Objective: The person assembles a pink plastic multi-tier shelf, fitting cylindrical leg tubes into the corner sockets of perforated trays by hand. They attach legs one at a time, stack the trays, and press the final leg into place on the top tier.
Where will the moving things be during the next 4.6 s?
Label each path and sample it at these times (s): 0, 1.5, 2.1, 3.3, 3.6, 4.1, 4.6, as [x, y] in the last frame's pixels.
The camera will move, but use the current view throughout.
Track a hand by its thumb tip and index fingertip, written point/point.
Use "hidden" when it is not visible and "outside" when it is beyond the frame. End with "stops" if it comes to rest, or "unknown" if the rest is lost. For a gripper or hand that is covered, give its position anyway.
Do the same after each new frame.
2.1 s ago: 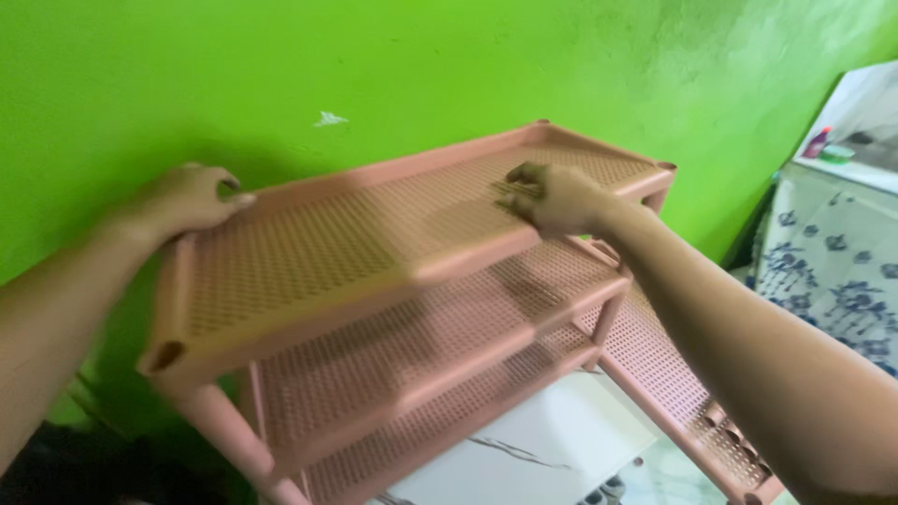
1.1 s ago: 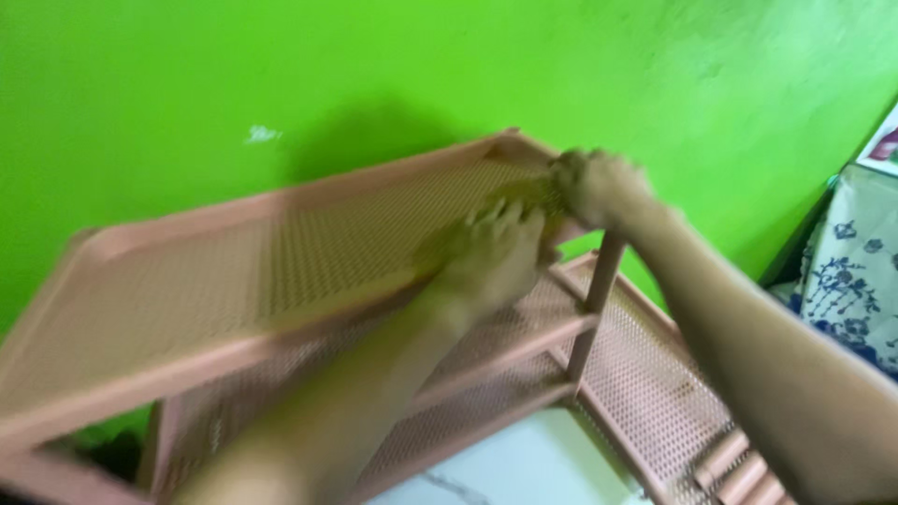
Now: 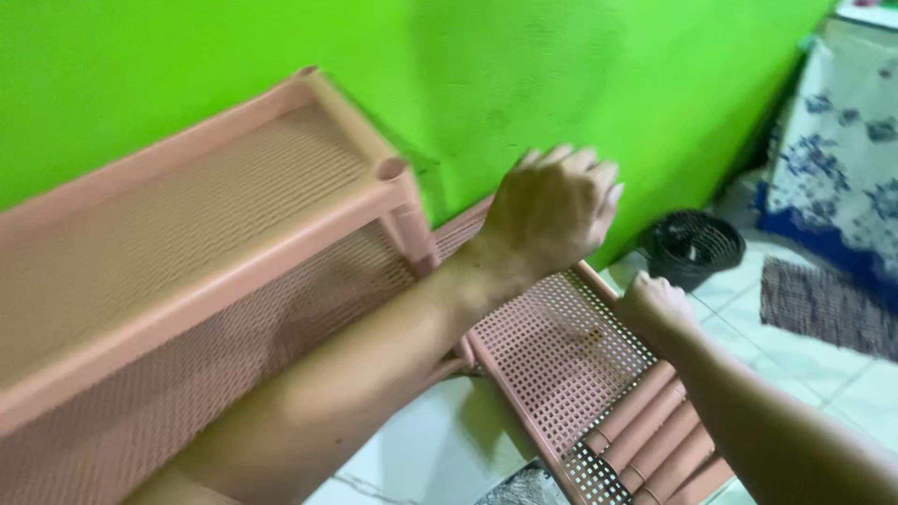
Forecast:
pink plastic leg tube: hidden [497, 83] outside outside outside outside outside
left hand: [615, 190]/[597, 192] [467, 110]/[455, 131] [298, 91]/[319, 84] [329, 72]/[327, 45] [331, 71]/[327, 57] [321, 87]/[328, 68] [334, 80]/[340, 71]
right hand: [624, 296]/[640, 290] [517, 41]/[507, 62] outside [306, 29]/[302, 6] [298, 34]/[299, 9] [306, 74]/[338, 51] [306, 24]/[306, 23]

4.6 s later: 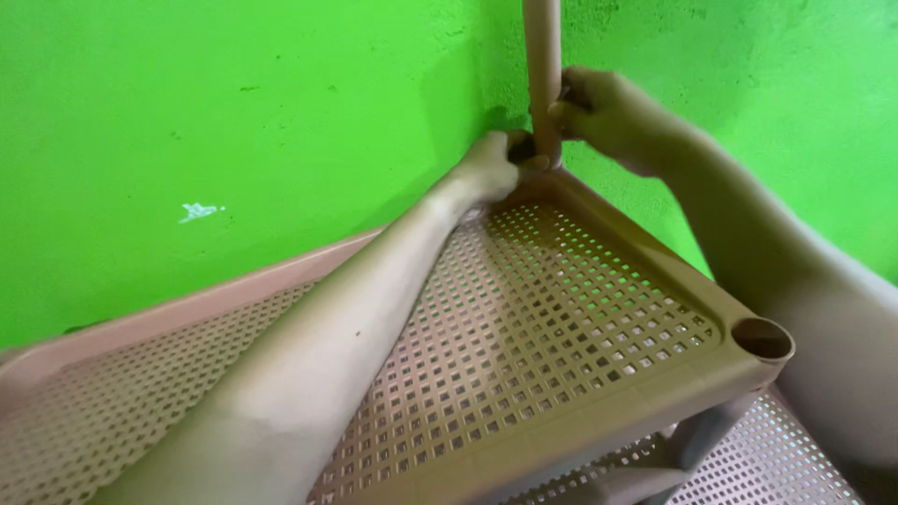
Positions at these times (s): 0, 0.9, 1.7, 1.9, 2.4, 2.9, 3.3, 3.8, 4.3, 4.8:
pink plastic leg tube: [543, 73] [552, 80] [553, 73] [551, 74] [555, 72] [550, 71] [560, 62] [564, 67] [555, 67] [552, 73]
left hand: [553, 166]/[556, 155] [562, 161]/[554, 149] [581, 153]/[559, 145] [579, 154]/[558, 142] [580, 159]/[568, 144] [578, 139]/[550, 137] [582, 142]/[558, 139] [584, 147]/[564, 139] [578, 147]/[558, 129] [562, 157]/[569, 147]
right hand: [552, 113]/[547, 110] [548, 118]/[537, 100] [549, 109]/[575, 100] [549, 122]/[533, 93] [532, 130]/[562, 98] [548, 109]/[537, 90] [543, 104]/[556, 83] [555, 97]/[545, 87] [543, 104]/[566, 86] [542, 103]/[547, 84]

